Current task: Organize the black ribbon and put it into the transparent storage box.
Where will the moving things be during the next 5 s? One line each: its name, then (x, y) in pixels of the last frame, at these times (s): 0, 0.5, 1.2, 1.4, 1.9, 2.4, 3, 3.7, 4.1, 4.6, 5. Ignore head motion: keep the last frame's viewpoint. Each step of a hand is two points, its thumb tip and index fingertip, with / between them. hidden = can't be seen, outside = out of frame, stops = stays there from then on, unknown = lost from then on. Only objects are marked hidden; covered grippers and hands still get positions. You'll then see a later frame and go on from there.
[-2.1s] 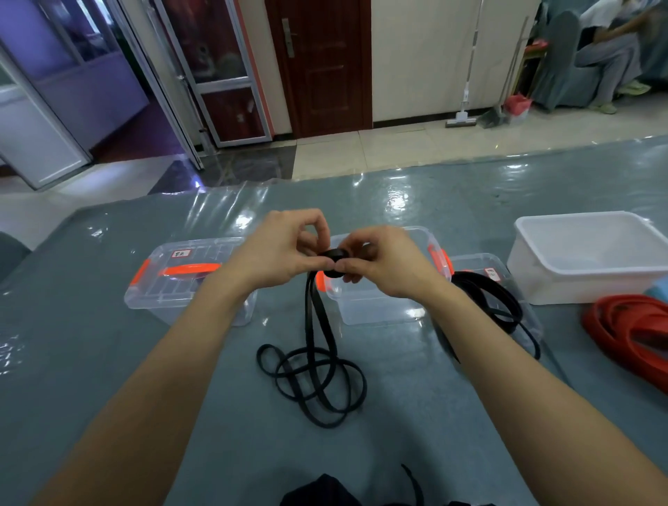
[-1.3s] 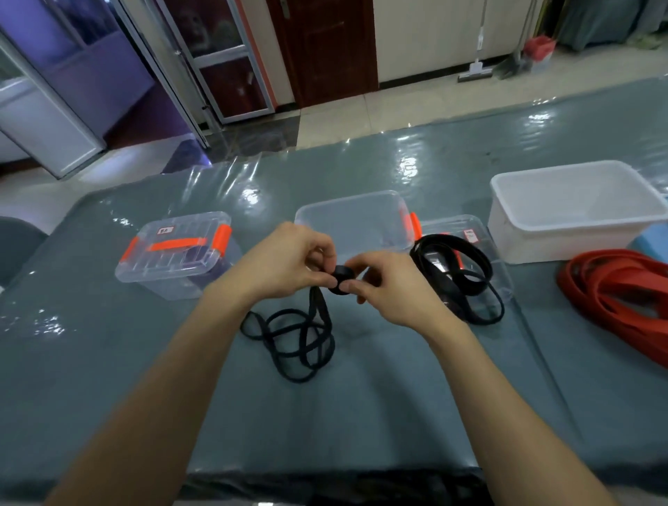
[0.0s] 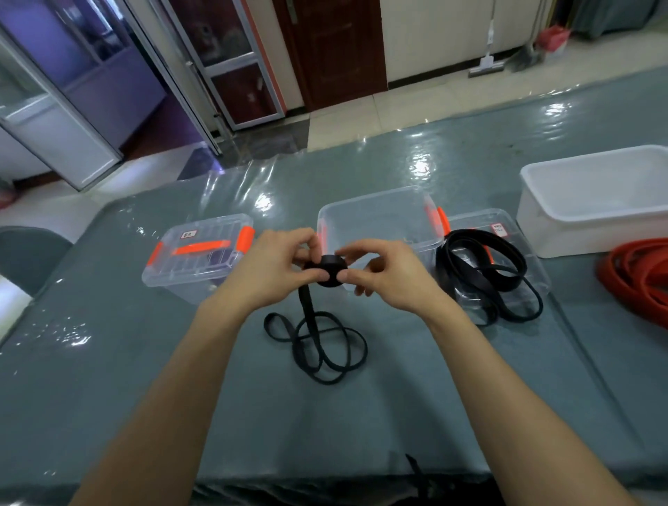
narrow black ribbon: (315, 313) (349, 307) (373, 316) (375, 318) (366, 318) (379, 277) (373, 297) (379, 281) (375, 287) (379, 282) (381, 279)
left hand: (325, 276)/(313, 263) (354, 275)/(340, 265) (381, 279)/(372, 263) (392, 282)/(385, 263) (377, 291)/(378, 274) (382, 267)/(377, 251) (377, 277)/(378, 262) (380, 269)/(379, 254) (381, 279)/(379, 263) (374, 283)/(377, 266) (374, 277)/(378, 264)
right hand: (342, 276)/(339, 259) (380, 266)/(380, 252) (403, 272)/(402, 258) (410, 276)/(410, 268) (387, 291)/(389, 285) (406, 251)/(401, 245) (399, 272)/(399, 269) (410, 257)/(407, 257) (400, 266)/(397, 265) (404, 270)/(401, 264) (401, 275)/(397, 269)

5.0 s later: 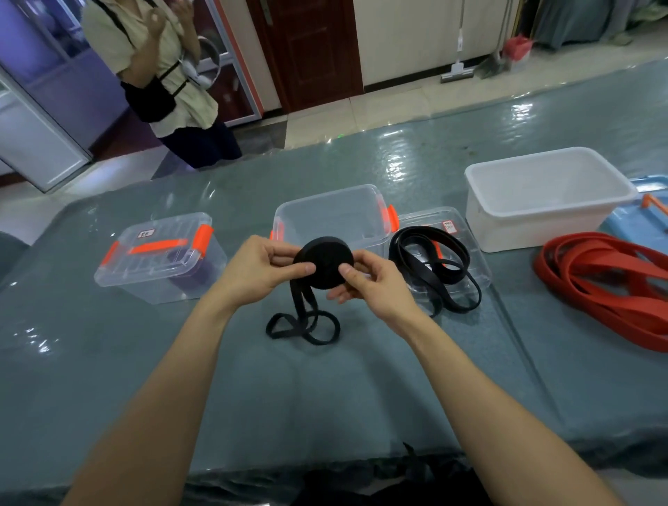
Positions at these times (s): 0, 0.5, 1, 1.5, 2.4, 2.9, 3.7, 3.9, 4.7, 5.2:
narrow black ribbon: (320, 271) (327, 264) (322, 270) (265, 277) (233, 209) (235, 266) (238, 269) (243, 253) (248, 262) (249, 264)
left hand: (311, 270)/(316, 257) (317, 262)/(319, 245) (307, 270)/(311, 254) (259, 266)/(257, 260) (193, 287)/(192, 279) (211, 260)/(213, 246) (232, 263)/(238, 249) (228, 257)/(234, 243) (237, 262)/(239, 248) (232, 261)/(236, 251)
right hand: (340, 267)/(338, 262) (342, 258)/(342, 254) (336, 263)/(337, 259) (281, 289)/(274, 234) (224, 226)/(230, 173) (236, 282)/(231, 235) (243, 267)/(243, 260) (252, 248)/(254, 242) (257, 260)/(260, 253) (255, 269)/(267, 259)

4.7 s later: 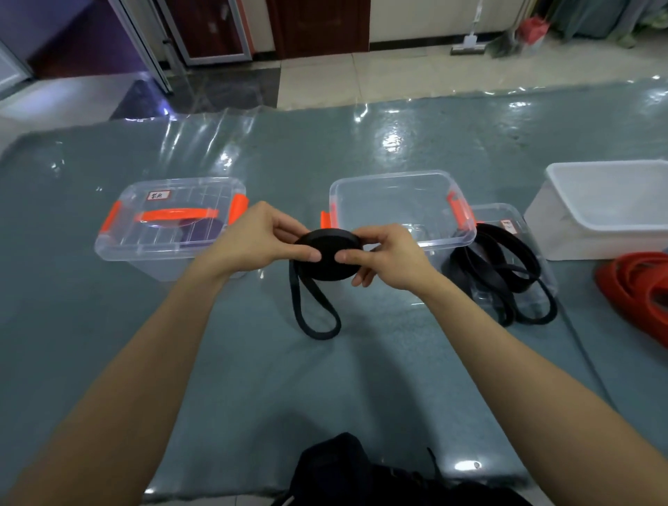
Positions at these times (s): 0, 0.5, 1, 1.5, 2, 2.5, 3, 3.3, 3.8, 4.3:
narrow black ribbon: (328, 258) (325, 259) (307, 269) (335, 244) (350, 242) (347, 241) (320, 258) (322, 268) (320, 281) (317, 282)
left hand: (317, 258)/(319, 240) (310, 255)/(311, 242) (304, 257)/(306, 248) (294, 303)/(302, 298) (256, 287)/(269, 288) (234, 275)/(249, 287) (305, 247)/(307, 233) (317, 262)/(318, 249) (309, 271)/(316, 257) (312, 271)/(319, 262)
right hand: (338, 256)/(339, 247) (335, 267)/(339, 252) (324, 292)/(317, 230) (333, 268)/(353, 212) (350, 270)/(371, 214) (347, 271)/(365, 212) (328, 278)/(334, 220) (331, 293)/(332, 230) (333, 275)/(339, 271) (329, 286)/(336, 274)

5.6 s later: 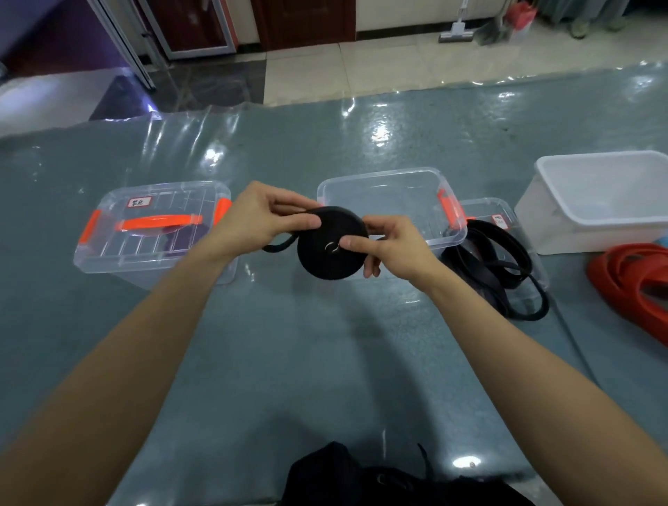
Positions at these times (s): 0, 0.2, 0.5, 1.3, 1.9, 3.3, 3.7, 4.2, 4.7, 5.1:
narrow black ribbon: (331, 243) (348, 229) (379, 209) (375, 229) (369, 242) (380, 236) stops
wide black ribbon: (496, 268) (496, 268) (496, 268) (496, 268) (496, 268) (478, 267) (471, 265) (499, 265) (382, 361) (339, 373)
left hand: (318, 222)/(321, 207) (325, 199)/(312, 204) (343, 197)/(351, 185) (368, 225)/(367, 215) (361, 239)/(358, 235) (428, 270)/(407, 236) (425, 272)/(409, 232) (433, 288)/(436, 253) (341, 340)/(347, 330) (232, 394)/(212, 365)
right hand: (344, 241)/(346, 238) (361, 230)/(360, 227) (392, 212)/(390, 213) (374, 249)/(394, 219) (373, 262)/(389, 224) (477, 266)/(518, 243) (466, 306)/(503, 267) (554, 279)/(546, 274) (420, 295)/(420, 318) (418, 345)/(425, 321)

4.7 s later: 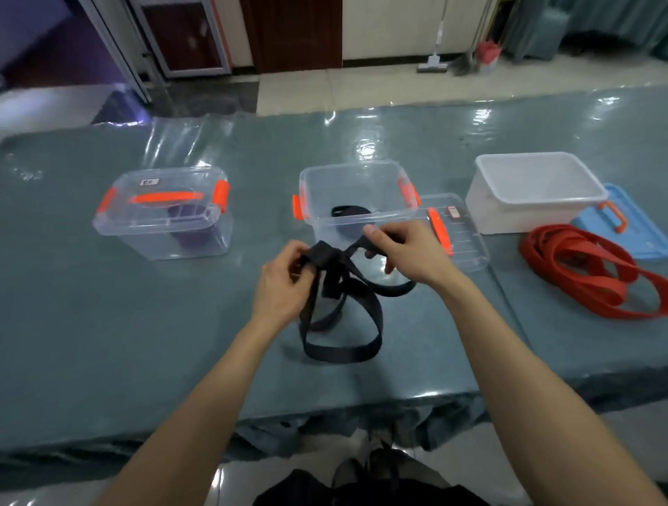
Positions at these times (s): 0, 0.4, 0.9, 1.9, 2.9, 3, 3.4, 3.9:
wide black ribbon: (344, 292) (313, 326) (318, 327) (263, 287) (253, 225) (254, 225) (280, 225) (275, 209)
left hand: (311, 265)/(315, 257) (223, 336)/(207, 314) (298, 345)/(298, 330) (174, 241)/(192, 245) (175, 21)/(186, 14) (177, 19)/(187, 11) (175, 44)/(177, 19) (273, 61)/(272, 69)
right hand: (366, 228)/(368, 248) (379, 297)/(386, 281) (364, 338)/(356, 318) (239, 159)/(246, 144) (222, 52)/(225, 31) (223, 121)/(217, 104) (260, 55)/(268, 48) outside

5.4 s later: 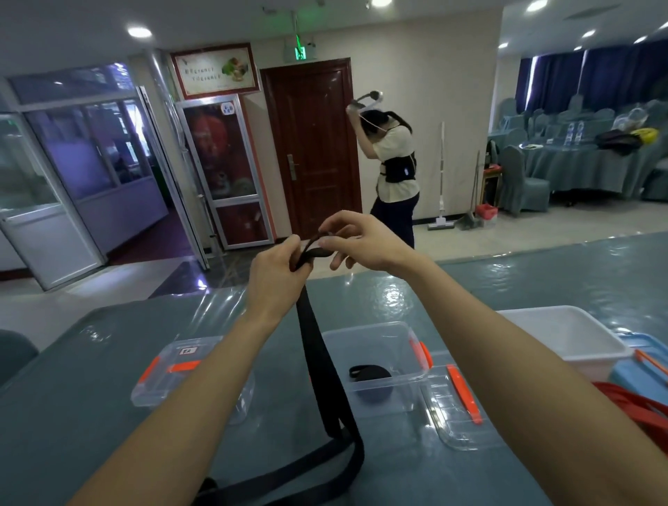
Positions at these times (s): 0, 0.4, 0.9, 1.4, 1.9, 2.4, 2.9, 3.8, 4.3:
wide black ribbon: (329, 402) (347, 391) (345, 399) (341, 400) (355, 409) (360, 406) (382, 404) stops
left hand: (308, 259)/(296, 265) (336, 278)/(326, 260) (343, 299)/(344, 281) (340, 302)/(338, 291) (354, 308)/(358, 296) (367, 310)/(371, 294) (378, 321)/(382, 298) (378, 332)/(379, 321) (381, 334)/(382, 327)
right hand: (324, 243)/(324, 232) (343, 246)/(338, 237) (361, 266)/(359, 270) (372, 287)/(360, 275) (354, 319)/(357, 308) (380, 311)/(387, 308) (390, 307)/(384, 305) (390, 337)/(389, 328) (387, 348)/(391, 337)

